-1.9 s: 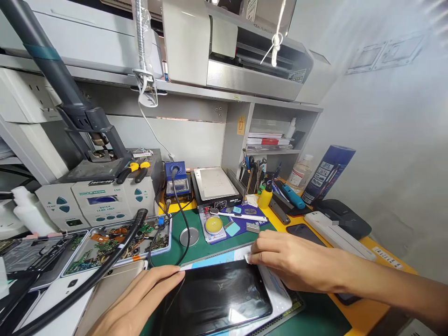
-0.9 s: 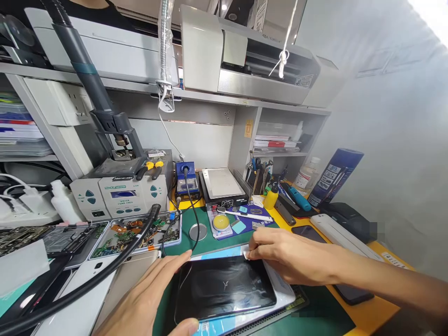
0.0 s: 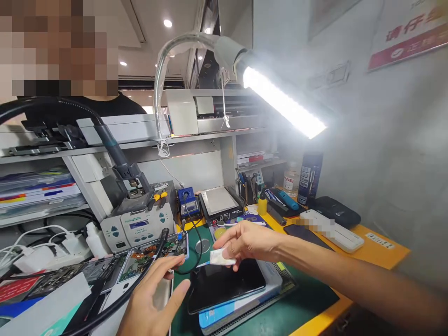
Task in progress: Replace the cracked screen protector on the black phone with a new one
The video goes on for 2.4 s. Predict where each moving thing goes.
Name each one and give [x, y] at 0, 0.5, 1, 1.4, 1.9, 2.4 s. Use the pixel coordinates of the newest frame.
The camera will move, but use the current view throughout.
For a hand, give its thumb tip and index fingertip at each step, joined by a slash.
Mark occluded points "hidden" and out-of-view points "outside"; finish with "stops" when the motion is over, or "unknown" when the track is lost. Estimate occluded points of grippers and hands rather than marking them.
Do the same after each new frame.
small white cleaning wipe: [221, 258] [234, 305] outside outside outside outside
left hand: [183, 279]/[185, 260] [228, 306]/[221, 307] outside outside outside unknown
right hand: [224, 258]/[215, 253] [238, 303]/[222, 290] outside outside outside outside

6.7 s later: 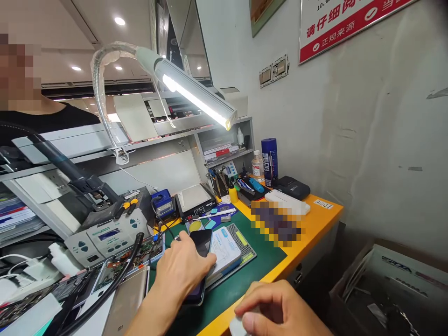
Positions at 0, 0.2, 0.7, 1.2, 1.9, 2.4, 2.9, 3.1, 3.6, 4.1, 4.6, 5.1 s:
small white cleaning wipe: [238, 328] [235, 265] [215, 253] [214, 256] [210, 244] [208, 230] [206, 222] [198, 256] [188, 268] [187, 232] [202, 221] [197, 242]
left hand: [207, 250]/[191, 245] [207, 247]/[190, 246] [190, 288]/[188, 232] [190, 295]/[185, 235] [182, 265]/[191, 237] [184, 264]/[191, 238] [191, 298]/[188, 240] [186, 299]/[186, 239] [188, 298]/[186, 242] [186, 297]/[186, 239] [188, 294]/[186, 239] [188, 293]/[190, 241]
right hand: [244, 320]/[235, 320] [236, 259]/[231, 255] [213, 252]/[213, 249] [209, 259]/[219, 255] [202, 249]/[217, 244] [203, 231]/[212, 231] [201, 222]/[209, 226] [202, 260]/[201, 264] [203, 299]/[188, 273] [193, 243]/[189, 233] [201, 211]/[203, 222] [211, 258]/[197, 248]

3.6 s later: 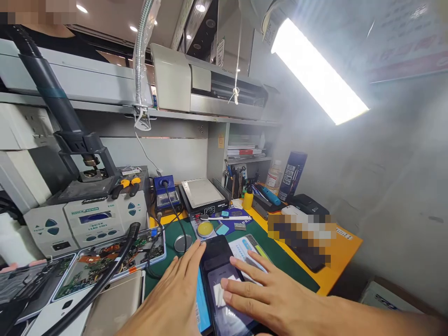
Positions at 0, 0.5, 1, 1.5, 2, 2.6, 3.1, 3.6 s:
small white cleaning wipe: [221, 294] [210, 238] [227, 228] [226, 255] [211, 236] [197, 238] [199, 254] [209, 323]
left hand: [207, 334]/[200, 249] [206, 333]/[202, 245] [207, 327]/[201, 245] [202, 324]/[204, 248] [212, 332]/[206, 257] [204, 325]/[199, 244] outside/[191, 248] outside/[205, 249]
right hand: outside/[220, 301] [223, 256]/[209, 239] [232, 216]/[222, 227] [247, 282]/[224, 264] [227, 254]/[212, 244] [215, 264]/[195, 247] [219, 281]/[194, 263] outside

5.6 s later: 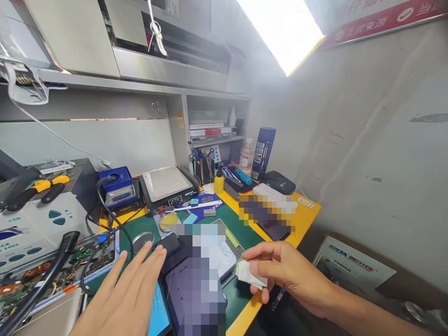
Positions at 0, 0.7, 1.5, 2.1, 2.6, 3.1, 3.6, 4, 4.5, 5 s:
black phone: [192, 289] [205, 285] [187, 268] stops
small white cleaning wipe: [250, 274] [278, 282] [245, 251] [159, 248] [167, 261] [165, 260] [162, 258] [175, 270] stops
small yellow squeeze bottle: [219, 183] [219, 183] [219, 183] [219, 183] [218, 182] [210, 187] [220, 188] [229, 224] [212, 245] [207, 242]
left hand: [157, 308]/[162, 255] [190, 302]/[213, 268] [234, 242]/[217, 227] [165, 239]/[160, 251] [174, 251]/[169, 267] [169, 248]/[162, 269] [167, 245]/[161, 262] [171, 262]/[172, 258] [142, 256]/[158, 245] [141, 257]/[159, 249]
right hand: [247, 267]/[242, 259] [283, 277]/[271, 267] [252, 250]/[239, 237] [220, 182]/[221, 186] [218, 185]/[222, 180] [212, 190]/[214, 183] [217, 191]/[220, 185] [232, 232]/[232, 225] [229, 240]/[226, 245] [227, 232]/[222, 240]

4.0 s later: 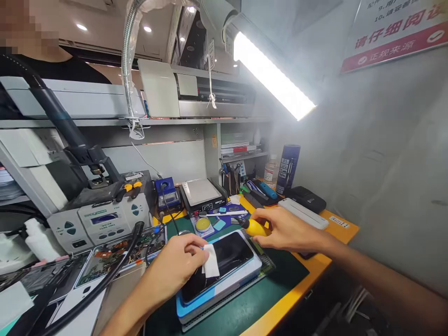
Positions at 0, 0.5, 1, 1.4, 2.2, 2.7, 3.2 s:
small yellow squeeze bottle: [255, 229] [241, 243] [237, 240] [237, 237] [247, 188] [244, 193] [244, 193]
left hand: [210, 250]/[208, 250] [190, 242]/[198, 238] [189, 243]/[199, 242] [190, 246]/[200, 244] [178, 245]/[184, 245] [177, 254]/[181, 249] [187, 297]/[192, 252]
right hand: [258, 237]/[257, 231] [255, 242]/[252, 247] [254, 235]/[249, 242] [252, 234]/[245, 238] [244, 191]/[246, 188] [239, 198]/[240, 200] [213, 252]/[216, 248]

